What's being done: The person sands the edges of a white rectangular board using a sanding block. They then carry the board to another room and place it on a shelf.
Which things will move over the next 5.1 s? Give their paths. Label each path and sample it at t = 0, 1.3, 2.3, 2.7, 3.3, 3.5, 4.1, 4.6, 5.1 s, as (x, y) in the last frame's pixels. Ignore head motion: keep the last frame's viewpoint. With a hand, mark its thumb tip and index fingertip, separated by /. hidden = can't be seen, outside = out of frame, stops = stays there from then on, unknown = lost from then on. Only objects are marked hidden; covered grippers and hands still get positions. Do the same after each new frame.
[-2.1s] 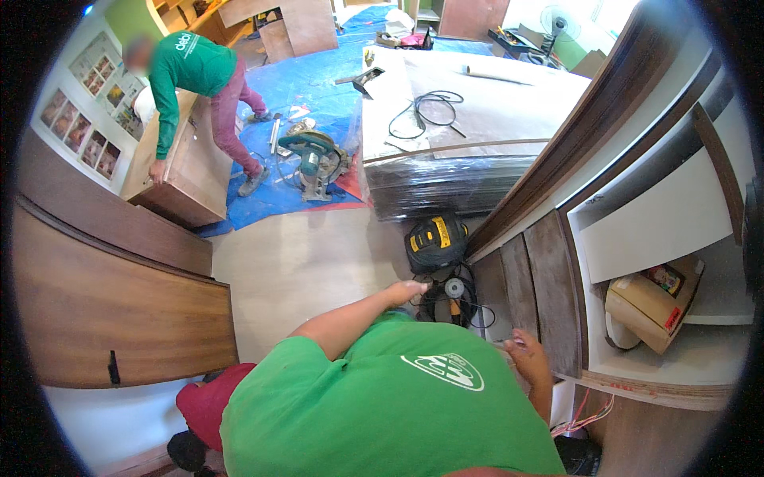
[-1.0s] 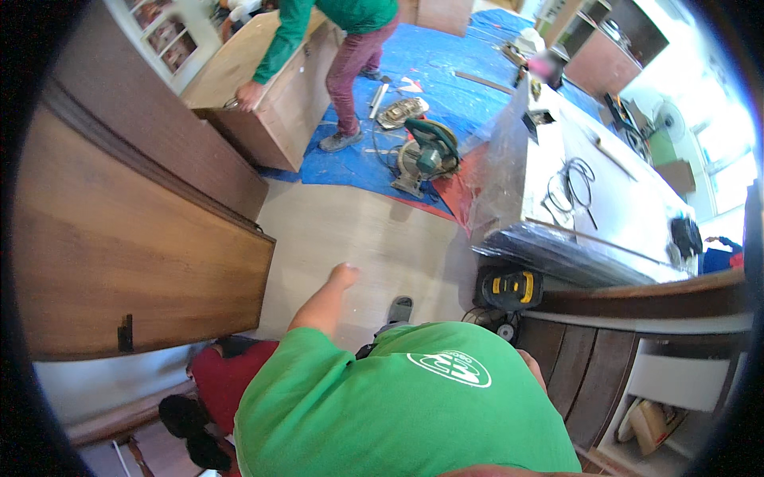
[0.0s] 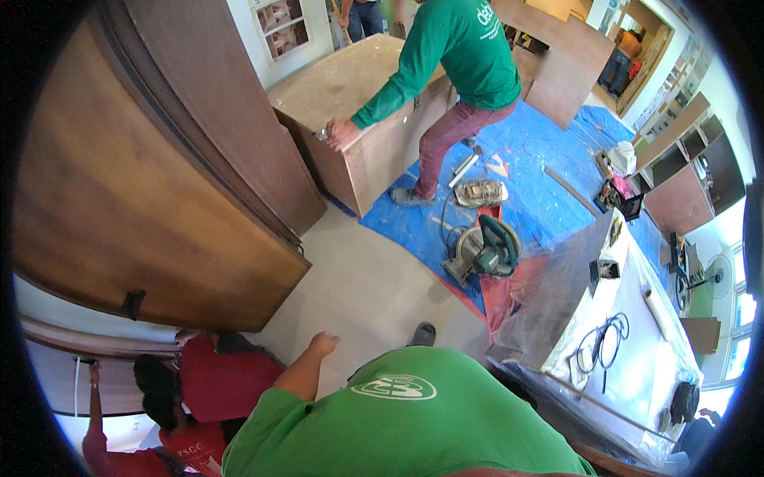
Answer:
left hand: (340, 335)/(330, 334) (369, 251)/(365, 252) (371, 193)/(393, 216) (349, 190)/(369, 215) (345, 211)/(349, 225) (292, 184)/(304, 195) (391, 235)/(421, 256) (298, 147)/(326, 171) (303, 166)/(326, 191)
right hand: (506, 399)/(504, 402) (476, 317)/(458, 319) (447, 258)/(437, 263) (431, 252)/(390, 226) (445, 322)/(446, 329) (441, 347)/(443, 354) (448, 339)/(448, 350) (442, 360)/(439, 375) (460, 346)/(461, 356)

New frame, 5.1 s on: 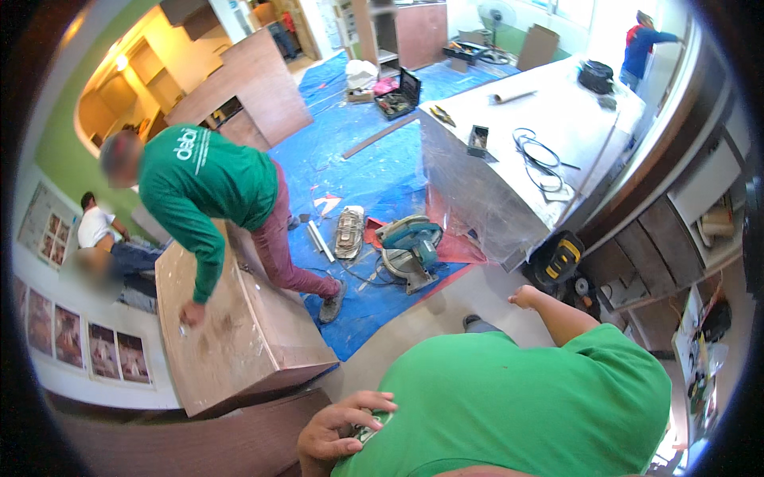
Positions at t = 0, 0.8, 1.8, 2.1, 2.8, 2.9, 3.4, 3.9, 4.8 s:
left hand: (351, 449)/(379, 428) (393, 421)/(396, 426) (184, 335)/(183, 337) (227, 351)/(224, 352) (269, 349)/(256, 341) (321, 349)/(307, 339) (397, 417)/(393, 416) (420, 381)/(416, 385) (466, 371)/(462, 378)
right hand: (506, 302)/(513, 302) (511, 293)/(514, 294) (514, 305)/(514, 304) (520, 315)/(522, 310) (512, 318)/(516, 322) (516, 339)/(519, 343) (530, 367)/(522, 375) (540, 294)/(541, 298) (555, 272)/(554, 275)

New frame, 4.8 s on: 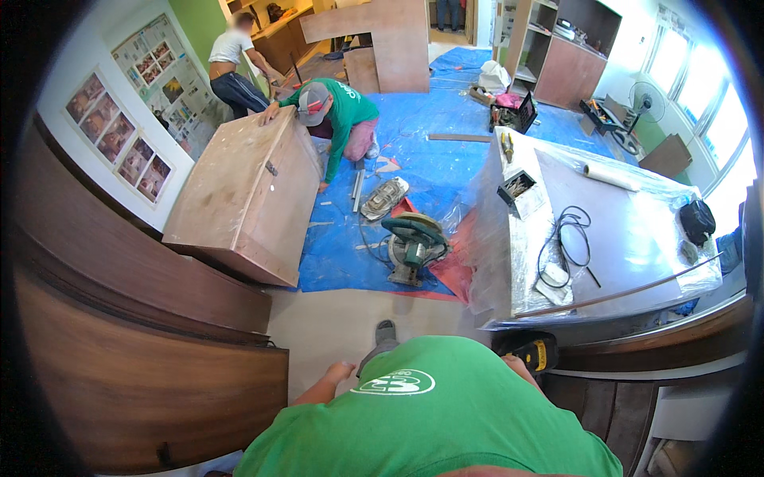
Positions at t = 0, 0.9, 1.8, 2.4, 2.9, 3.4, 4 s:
left hand: (357, 367)/(353, 371) (368, 358)/(360, 361) (361, 351)/(352, 352) (358, 349)/(348, 352) (362, 355)/(354, 356) (359, 357)/(352, 355) (355, 359)/(350, 358)
right hand: (498, 360)/(498, 362) (506, 368)/(506, 371) (511, 393)/(510, 397) (513, 379)/(512, 382) stops

